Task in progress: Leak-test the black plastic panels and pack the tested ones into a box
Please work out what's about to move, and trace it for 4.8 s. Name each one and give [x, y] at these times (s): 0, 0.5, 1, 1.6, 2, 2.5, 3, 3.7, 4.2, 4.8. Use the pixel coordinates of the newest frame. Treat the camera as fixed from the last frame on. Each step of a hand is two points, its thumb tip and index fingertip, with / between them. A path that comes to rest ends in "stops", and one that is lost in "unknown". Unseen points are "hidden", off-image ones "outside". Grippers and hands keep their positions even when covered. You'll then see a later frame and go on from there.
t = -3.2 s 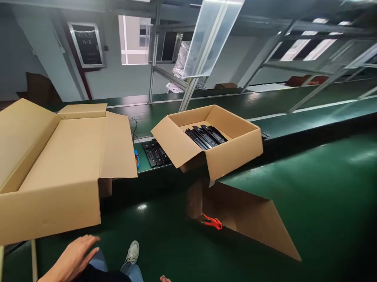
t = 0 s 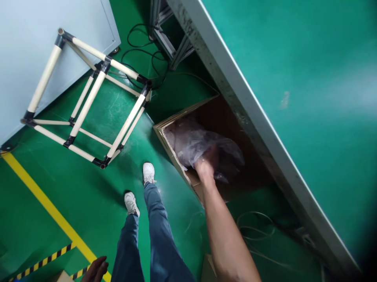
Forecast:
clear plastic bag: [207, 153] [196, 156] [161, 166] hidden hidden hidden hidden hidden hidden hidden
left hand: [125, 220]/[122, 216] [105, 254]/[110, 250] [83, 258]/[94, 244] unknown

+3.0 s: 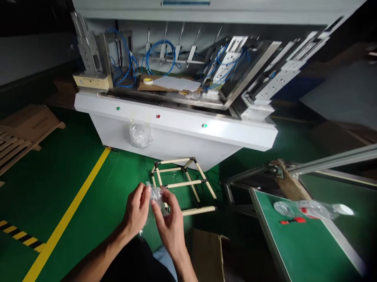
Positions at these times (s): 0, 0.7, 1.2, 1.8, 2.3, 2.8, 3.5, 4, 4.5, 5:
clear plastic bag: [155, 196] [144, 167] [147, 133] [136, 113] [132, 107] [134, 102] [139, 104] stops
left hand: [150, 182]/[147, 194] [115, 152]/[117, 163] [131, 119]/[128, 128] [124, 101]/[123, 110] [125, 104]/[125, 102] [125, 93]/[124, 99] unknown
right hand: [153, 199]/[158, 186] [173, 154]/[170, 161] [168, 122]/[164, 128] [151, 112]/[152, 123] [145, 101]/[146, 110] [145, 99]/[145, 107] [153, 101]/[152, 109] [149, 94]/[150, 100] [156, 95]/[158, 102] [138, 105]/[144, 99]

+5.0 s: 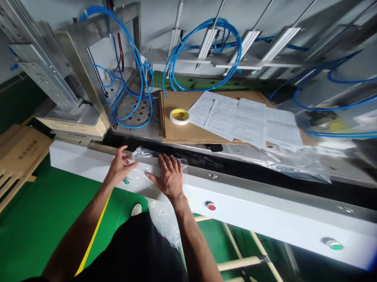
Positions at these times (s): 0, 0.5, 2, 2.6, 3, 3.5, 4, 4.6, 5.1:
left hand: [139, 162]/[129, 147] [122, 170]/[119, 161] unknown
right hand: [147, 170]/[157, 153] [149, 175]/[159, 153] stops

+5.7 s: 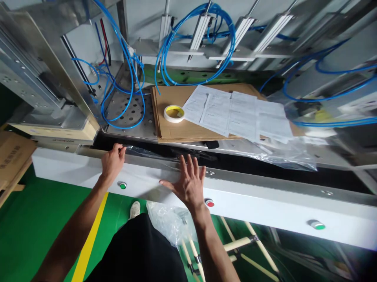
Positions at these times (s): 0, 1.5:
clear plastic bag: [152, 164] [154, 173]
left hand: [124, 148]/[123, 149] [137, 172]/[140, 157]
right hand: [161, 176]/[180, 154] [161, 188]/[171, 161]

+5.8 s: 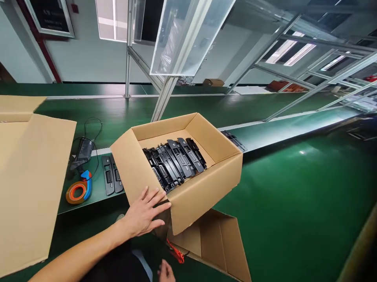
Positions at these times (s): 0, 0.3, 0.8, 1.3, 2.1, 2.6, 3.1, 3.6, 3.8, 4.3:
black plastic panel: [108, 175] [108, 175] [108, 175] [108, 175] [108, 175] [108, 175] [108, 170] [108, 167] [114, 181] [125, 198]
left hand: [162, 222]/[168, 204] [161, 218]/[165, 207] [163, 217]/[162, 212] [181, 219]/[173, 194] [174, 208]/[171, 194] [121, 175]/[119, 175] [108, 176]/[104, 177] [112, 184]/[109, 193] [134, 190]/[120, 181] [145, 205]/[138, 195]

